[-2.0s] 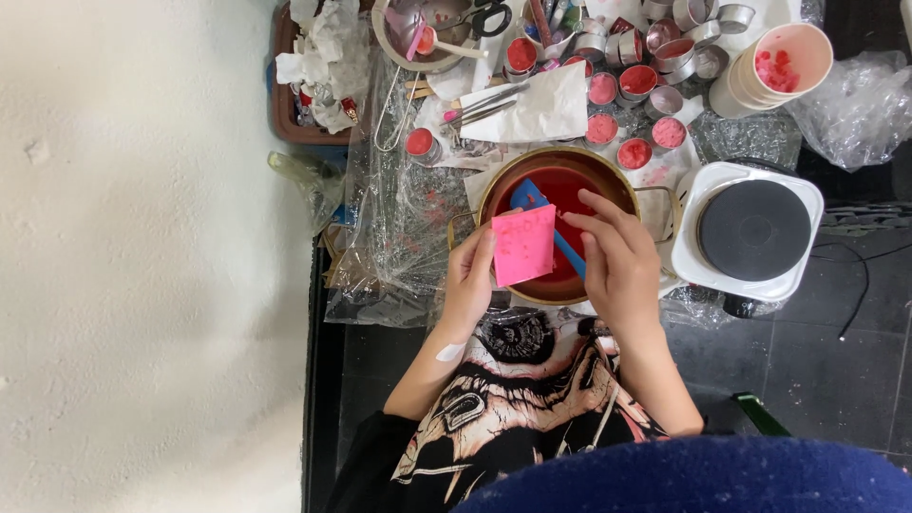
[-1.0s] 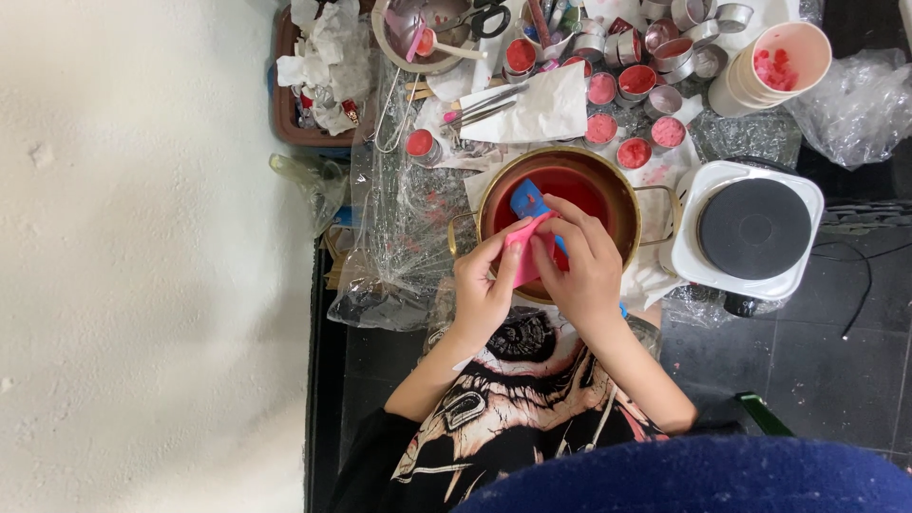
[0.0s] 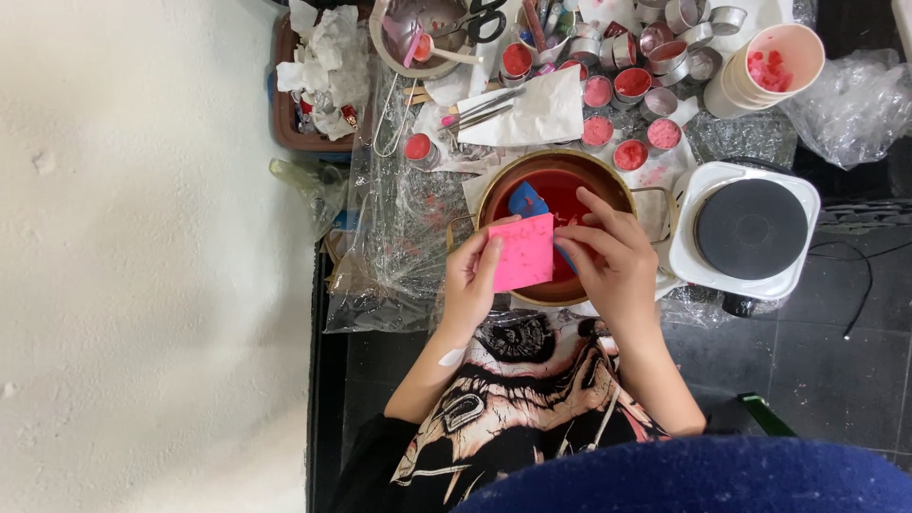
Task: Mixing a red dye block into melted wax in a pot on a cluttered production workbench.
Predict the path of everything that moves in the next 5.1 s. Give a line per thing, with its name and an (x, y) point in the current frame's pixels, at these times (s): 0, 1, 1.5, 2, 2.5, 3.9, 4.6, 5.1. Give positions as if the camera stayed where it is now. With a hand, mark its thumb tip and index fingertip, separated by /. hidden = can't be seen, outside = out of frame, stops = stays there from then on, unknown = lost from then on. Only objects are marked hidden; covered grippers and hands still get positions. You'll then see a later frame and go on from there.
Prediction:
pink square mold with red wax: (522, 252) (550, 257) (533, 253) (533, 246) (536, 249) (522, 259) (510, 277) (513, 264)
left hand: (499, 240)/(515, 224) (540, 266)/(548, 239) (509, 247)/(523, 224) (532, 260)/(535, 229) (535, 260)/(541, 230) (509, 251)/(518, 232) (512, 255)/(521, 243) (509, 248)/(522, 236)
right hand: (562, 242)/(565, 226) (566, 238)/(578, 223) (559, 243)/(572, 237) (550, 243)/(559, 228) (549, 243)/(560, 235) (550, 246)/(556, 240) (533, 248)/(533, 239) (532, 247)/(531, 232)

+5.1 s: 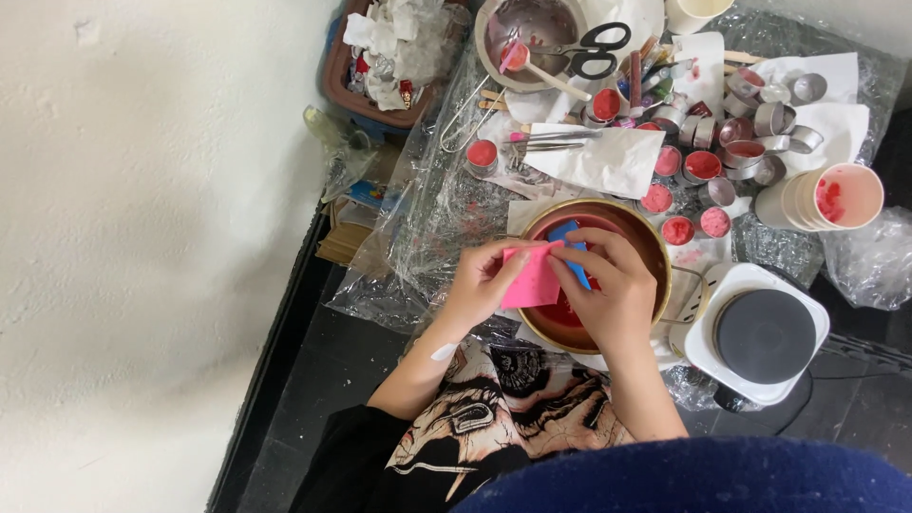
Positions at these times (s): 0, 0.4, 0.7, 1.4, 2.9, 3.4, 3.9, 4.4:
pink square mold with red wax: (530, 275) (533, 273) (540, 269) (545, 266) (542, 262) (544, 258) (544, 255) (537, 256)
left hand: (527, 258)/(539, 249) (535, 260)/(543, 244) (528, 254)/(543, 241) (527, 250)/(543, 237) (516, 244)/(535, 224) (536, 276)/(541, 252) (540, 271)/(540, 251) (537, 268)/(538, 250)
right hand: (556, 261)/(559, 247) (556, 251)/(563, 244) (586, 251)/(590, 246) (585, 254)/(588, 247) (566, 271)/(586, 247) (580, 255)/(603, 253) (566, 273)/(575, 264) (559, 289)/(559, 269)

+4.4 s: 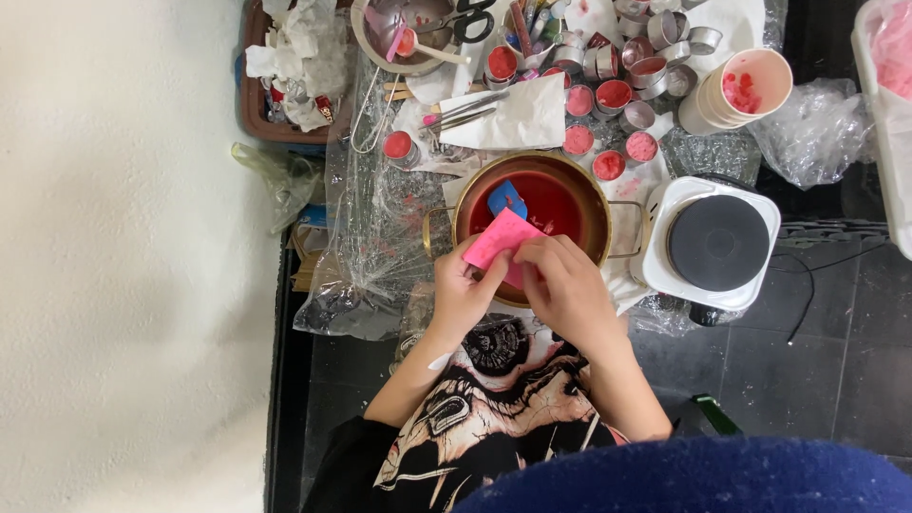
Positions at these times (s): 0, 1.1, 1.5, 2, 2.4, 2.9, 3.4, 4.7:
pink square mold with red wax: (503, 245) (497, 236) (509, 230) (516, 230) (515, 229) (500, 221) (518, 223) (511, 220)
left hand: (507, 256)/(506, 238) (482, 243)/(488, 230) (480, 242)/(498, 229) (492, 246)/(504, 228) (486, 243)/(501, 230) (471, 235)/(489, 220) (491, 243)/(509, 228) (491, 240)/(501, 217)
right hand: (528, 274)/(523, 256) (545, 250)/(544, 235) (519, 264)/(525, 258) (512, 260)/(521, 251) (514, 262)/(534, 260) (526, 262)/(529, 249) (513, 257)/(522, 243) (518, 250)/(538, 250)

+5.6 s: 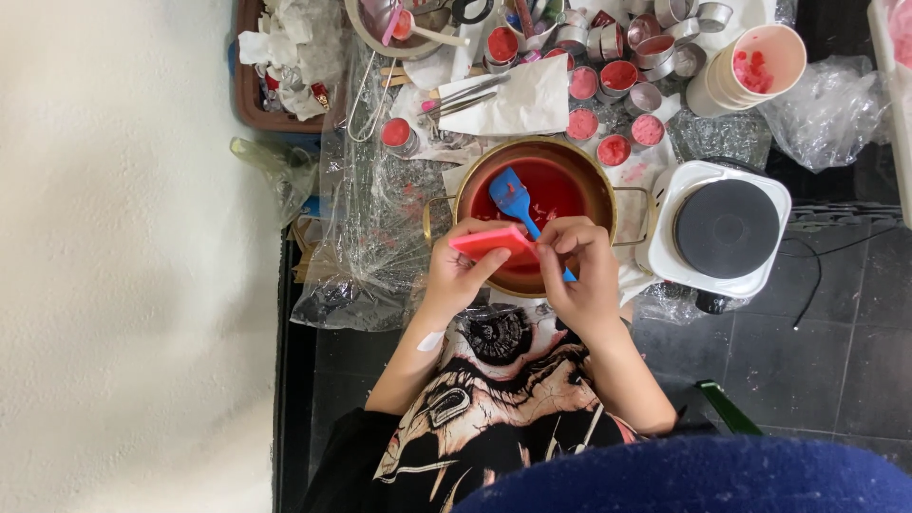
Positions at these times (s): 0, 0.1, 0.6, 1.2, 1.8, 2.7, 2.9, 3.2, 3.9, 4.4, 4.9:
pink square mold with red wax: (493, 247) (495, 248) (489, 246) (508, 256) (513, 251) (516, 250) (519, 247) (518, 244) (509, 236) (508, 250) (492, 242)
left hand: (507, 251)/(507, 228) (505, 254)/(501, 236) (492, 246)/(490, 226) (521, 255)/(519, 235) (523, 250)/(520, 233) (520, 248)/(519, 232) (517, 247)/(518, 232) (514, 247)/(519, 229) (514, 239)/(509, 223) (519, 252)/(515, 231) (490, 245)/(480, 231)
right hand: (543, 246)/(566, 243) (544, 249)/(569, 244) (577, 236)/(566, 227) (539, 254)/(538, 235) (543, 244)/(546, 238) (546, 238)/(553, 227) (547, 241)/(554, 230) (554, 249)/(559, 240) (567, 233)/(551, 214) (533, 244)/(529, 233) (542, 248)/(539, 236)

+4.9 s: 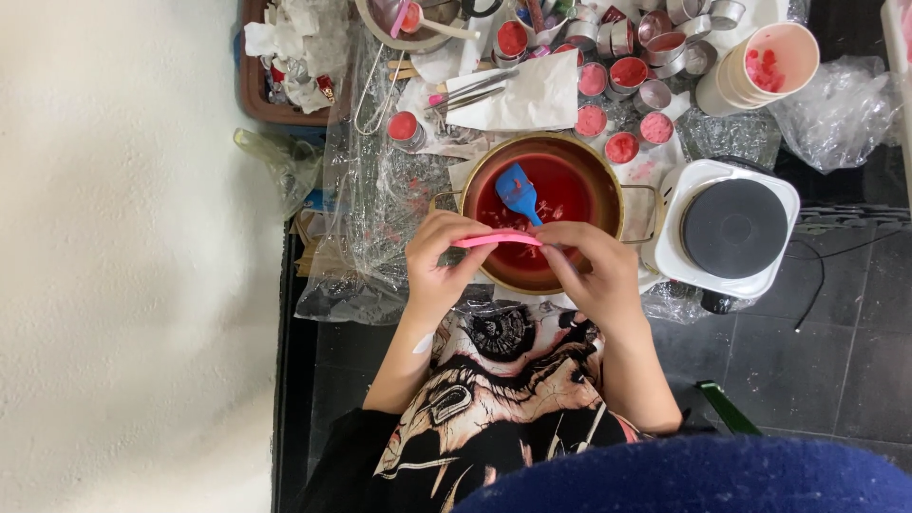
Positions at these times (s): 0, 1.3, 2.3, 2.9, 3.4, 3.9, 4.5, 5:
left hand: (495, 243)/(485, 229) (518, 252)/(517, 236) (521, 254)/(518, 238) (513, 251)/(512, 235) (518, 258)/(518, 241) (507, 247)/(505, 234) (505, 246)/(502, 232) (515, 259)/(516, 243)
right hand: (548, 247)/(545, 234) (536, 249)/(542, 236) (535, 252)/(538, 238) (551, 241)/(554, 228) (538, 249)/(541, 240) (579, 231)/(561, 226) (552, 241)/(554, 230) (529, 257)/(524, 240)

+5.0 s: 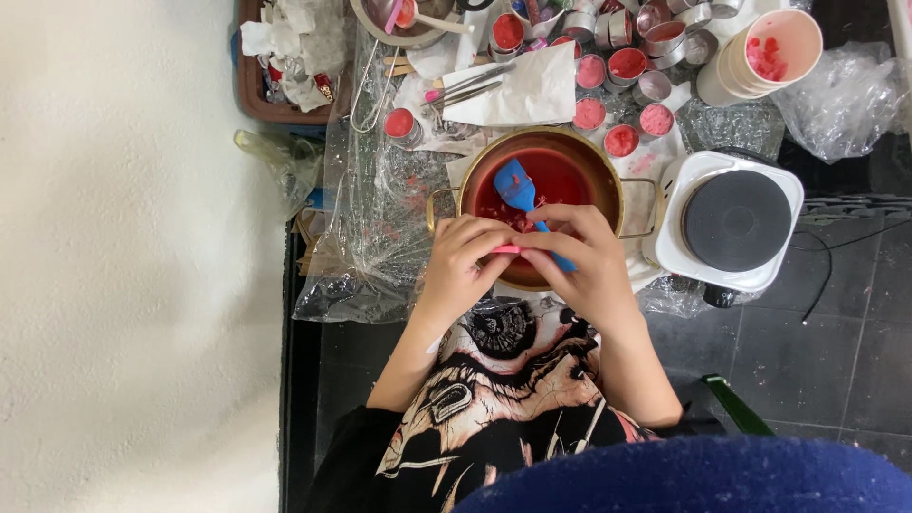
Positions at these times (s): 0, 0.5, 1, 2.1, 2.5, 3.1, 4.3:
pink square mold with red wax: (504, 249) (507, 247) (515, 243) (486, 228) (493, 230) (494, 221) (506, 224)
left hand: (513, 255)/(513, 239) (511, 255)/(514, 239) (519, 252)/(517, 236) (463, 220)/(468, 209) (465, 222)/(475, 209) (486, 230)/(475, 198) (499, 234)/(472, 213)
right hand: (526, 254)/(521, 236) (529, 246)/(534, 237) (552, 228)/(555, 218) (552, 227)/(554, 215) (534, 241)/(538, 228) (549, 247)/(537, 227) (556, 250)/(562, 224)

